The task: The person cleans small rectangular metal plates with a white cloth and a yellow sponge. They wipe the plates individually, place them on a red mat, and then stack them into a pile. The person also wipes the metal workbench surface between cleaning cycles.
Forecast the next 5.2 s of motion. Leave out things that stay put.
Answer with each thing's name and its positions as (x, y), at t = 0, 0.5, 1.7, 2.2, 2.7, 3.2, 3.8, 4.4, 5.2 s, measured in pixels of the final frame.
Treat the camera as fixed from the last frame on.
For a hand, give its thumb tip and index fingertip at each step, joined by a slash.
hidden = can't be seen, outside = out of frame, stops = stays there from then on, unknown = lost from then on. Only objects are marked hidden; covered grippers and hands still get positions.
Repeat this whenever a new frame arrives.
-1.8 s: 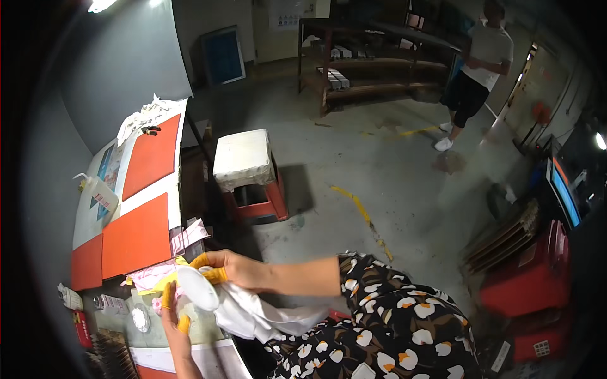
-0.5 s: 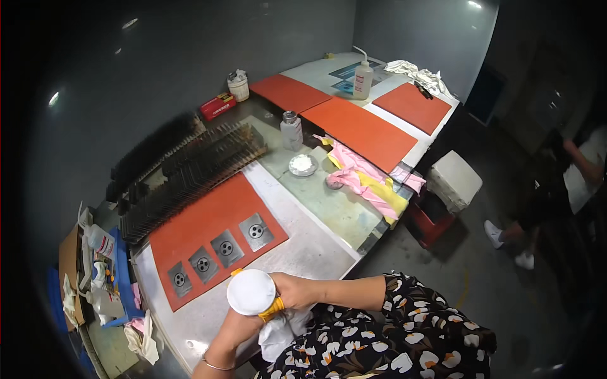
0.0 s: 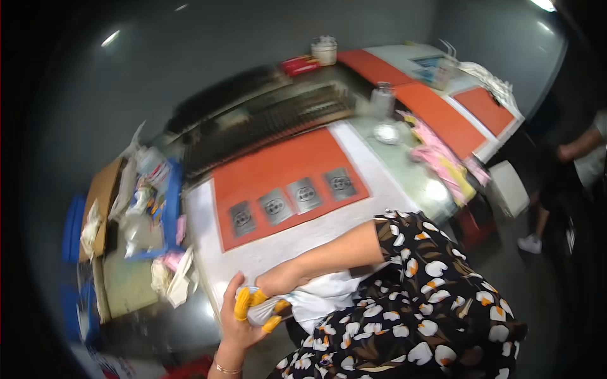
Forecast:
white cloth wrapped over a round pad: (294, 300) (204, 318) (159, 204) (164, 206) (363, 231) (458, 213) (463, 225) (375, 229) (302, 220)
pink and yellow rags: (438, 159) (438, 159) (438, 159) (438, 159) (438, 159) (428, 152) (436, 158) stops
left hand: (283, 320)/(248, 282) (207, 319)/(180, 298) (160, 230)/(144, 231) (160, 233)/(144, 232) (182, 220)/(159, 208) (443, 180)/(448, 174) (437, 195)/(441, 181) (320, 250)/(313, 226) (280, 264)/(270, 240)
right hand: (244, 292)/(253, 302) (211, 319)/(194, 305) (135, 182)/(129, 182) (137, 171)/(135, 191) (332, 189)/(318, 200) (447, 191)/(457, 182) (456, 201)/(458, 192) (344, 211)/(350, 198) (268, 193)/(274, 182)

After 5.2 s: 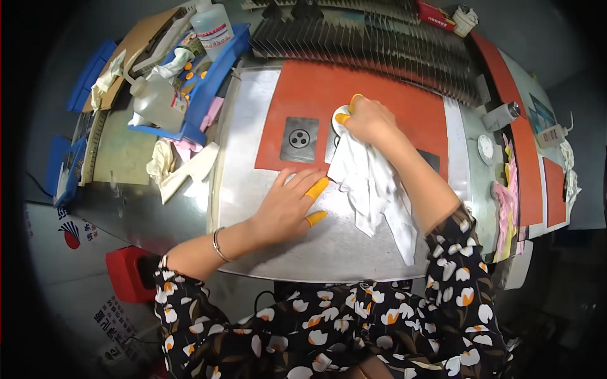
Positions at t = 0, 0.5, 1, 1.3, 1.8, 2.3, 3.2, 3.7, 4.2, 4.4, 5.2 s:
white cloth wrapped over a round pad: (365, 175) (310, 186) (454, 246) (466, 205) (463, 272) (457, 268) (456, 268) (452, 271) (452, 269) (455, 268) (438, 229)
small rectangular metal plate: (430, 162) (430, 162) (430, 162) (430, 162) (433, 148) (435, 205) stops
small rectangular metal plate: (334, 145) (334, 145) (334, 145) (334, 145) (334, 145) (334, 145) (352, 118) (353, 174) (354, 193) stops
small rectangular metal plate: (300, 139) (300, 139) (300, 139) (300, 139) (300, 139) (300, 139) (300, 139) (300, 139) (307, 125) (309, 126) (276, 189)
left hand: (318, 213)/(323, 182) (261, 188)/(264, 168) (268, 171)/(260, 148) (300, 151)/(295, 122) (433, 166)/(434, 123) (409, 212)/(421, 156) (353, 152)/(354, 94) (362, 200)/(364, 140) (306, 151)/(312, 97) (313, 148)/(320, 102) (406, 264)/(413, 236)
right hand: (348, 123)/(358, 114) (290, 131)/(300, 125) (472, 214)/(466, 203) (478, 172)/(466, 162) (477, 250)/(470, 244) (474, 247)/(469, 237) (478, 248)/(471, 237) (477, 244)/(472, 236) (478, 241)/(472, 234) (482, 242)/(475, 235) (424, 181)/(434, 176)

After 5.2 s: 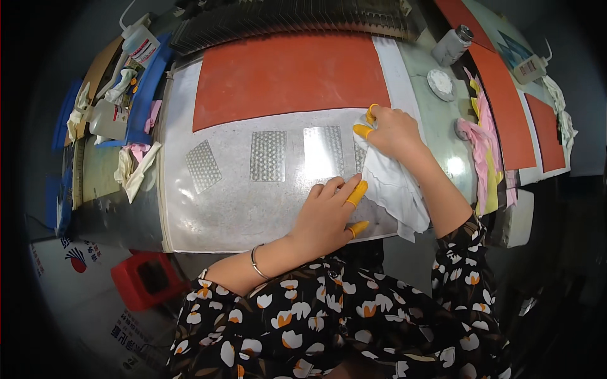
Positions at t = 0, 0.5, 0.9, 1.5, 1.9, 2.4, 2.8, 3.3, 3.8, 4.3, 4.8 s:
white cloth wrapped over a round pad: (391, 182) (390, 206) (386, 237) (349, 221) (310, 195) (303, 224) (258, 201) (249, 221) (380, 265) (421, 245) (420, 241)
small rectangular metal plate: (361, 152) (361, 152) (361, 152) (361, 152) (361, 152) (361, 152) (361, 152) (361, 152) (361, 152) (383, 170) (382, 178)
left hand: (354, 227)/(355, 193) (347, 237)/(349, 208) (312, 222)/(312, 190) (303, 232)/(302, 203) (266, 220)/(259, 191) (225, 194)/(205, 162) (216, 219)/(202, 189) (212, 225)/(203, 207) (346, 192)/(345, 127) (386, 190)/(391, 140) (385, 199)/(378, 146)
right hand: (361, 129)/(375, 122) (364, 162)/(380, 157) (358, 195)/(376, 187) (325, 175)/(337, 167) (277, 148)/(293, 137) (278, 188)/(292, 180) (219, 164)/(228, 152) (218, 187)/(223, 179) (359, 242)/(356, 230) (444, 210)/(437, 213) (440, 214)/(433, 213)

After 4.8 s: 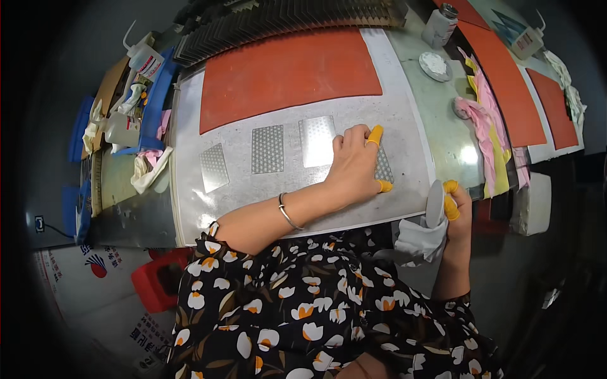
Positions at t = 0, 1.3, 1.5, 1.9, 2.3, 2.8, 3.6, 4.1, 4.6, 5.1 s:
white cloth wrapped over a round pad: (425, 227) (425, 227) (426, 229) (426, 227) (426, 229) (426, 228) (429, 229) (392, 168) (378, 224) (336, 185)
small rectangular metal plate: (381, 165) (362, 143) stops
small rectangular metal plate: (318, 141) (306, 145) (301, 147) stops
small rectangular metal plate: (267, 149) (267, 149) (267, 149) (268, 161) (249, 156) stops
left hand: (386, 186)/(374, 133) (305, 175)/(303, 115) (274, 185)/(270, 118) (264, 182)/(266, 131) (246, 189)/(226, 128) (218, 190)/(214, 146) (243, 196)/(231, 166) (354, 223)/(350, 188) (319, 219)/(315, 185) (306, 221)/(299, 190)
right hand: (442, 198)/(437, 197) (441, 198)/(437, 198) (441, 199)/(438, 198) (443, 198)/(438, 198) (443, 199)/(438, 194) (444, 199)/(440, 197) (430, 191)/(432, 187) (356, 119)/(372, 113) (364, 188)/(375, 181) (300, 133)/(313, 127)

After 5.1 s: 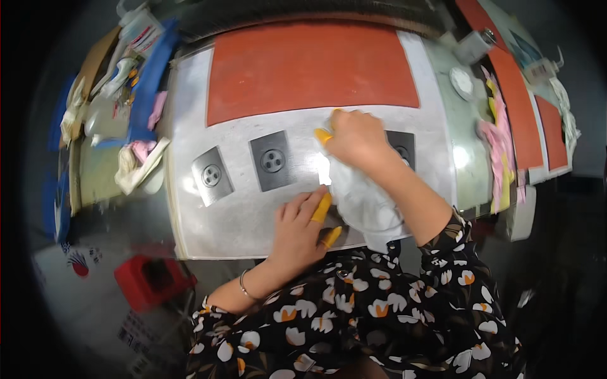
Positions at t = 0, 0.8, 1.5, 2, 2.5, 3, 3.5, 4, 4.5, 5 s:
white cloth wrapped over a round pad: (362, 194) (354, 219) (311, 183) (309, 232) (254, 191) (253, 237) (298, 241) (338, 240) (346, 236) (361, 234)
left hand: (330, 231)/(325, 200) (312, 221)/(313, 201) (288, 232)/(276, 203) (256, 237)/(245, 215) (235, 237)/(222, 220) (213, 233)/(205, 220) (211, 230)/(205, 217) (210, 228)/(204, 218) (212, 227)/(206, 219) (221, 228)/(211, 216)
right hand: (327, 136)/(340, 130) (354, 232)/(360, 218) (261, 139)/(275, 124) (281, 201)/(300, 190) (207, 159)/(220, 143) (254, 241)/(261, 225) (291, 250)/(297, 233) (327, 246)/(337, 231) (334, 242)/(343, 228) (352, 236)/(360, 226)

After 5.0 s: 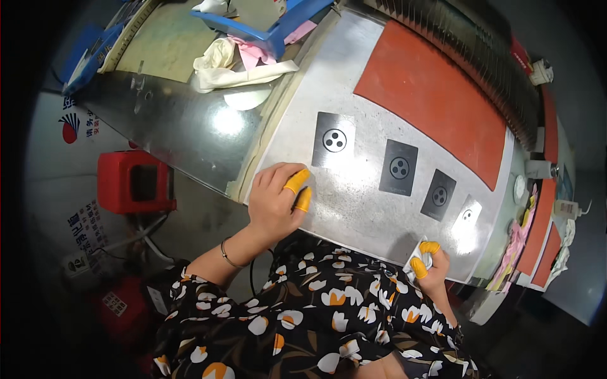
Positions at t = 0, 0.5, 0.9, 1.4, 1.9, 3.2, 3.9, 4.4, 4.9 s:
white cloth wrapped over a round pad: (417, 260) (420, 261) (423, 259) (416, 263) (409, 263) (449, 277) stops
left hand: (303, 191)/(304, 174) (304, 199)/(303, 184) (305, 200)/(304, 185) (301, 200)/(301, 185) (292, 192)/(295, 179) (276, 179)/(281, 169) (274, 176)/(279, 166) (276, 180)/(280, 170) (330, 178)/(340, 157)
right hand: (409, 257)/(419, 253) (412, 260)/(424, 255) (415, 259)/(426, 253) (406, 261)/(419, 256) (395, 267)/(411, 259) (447, 274)/(452, 268) (448, 277)/(453, 271) (445, 280)/(450, 272) (444, 281)/(451, 272)

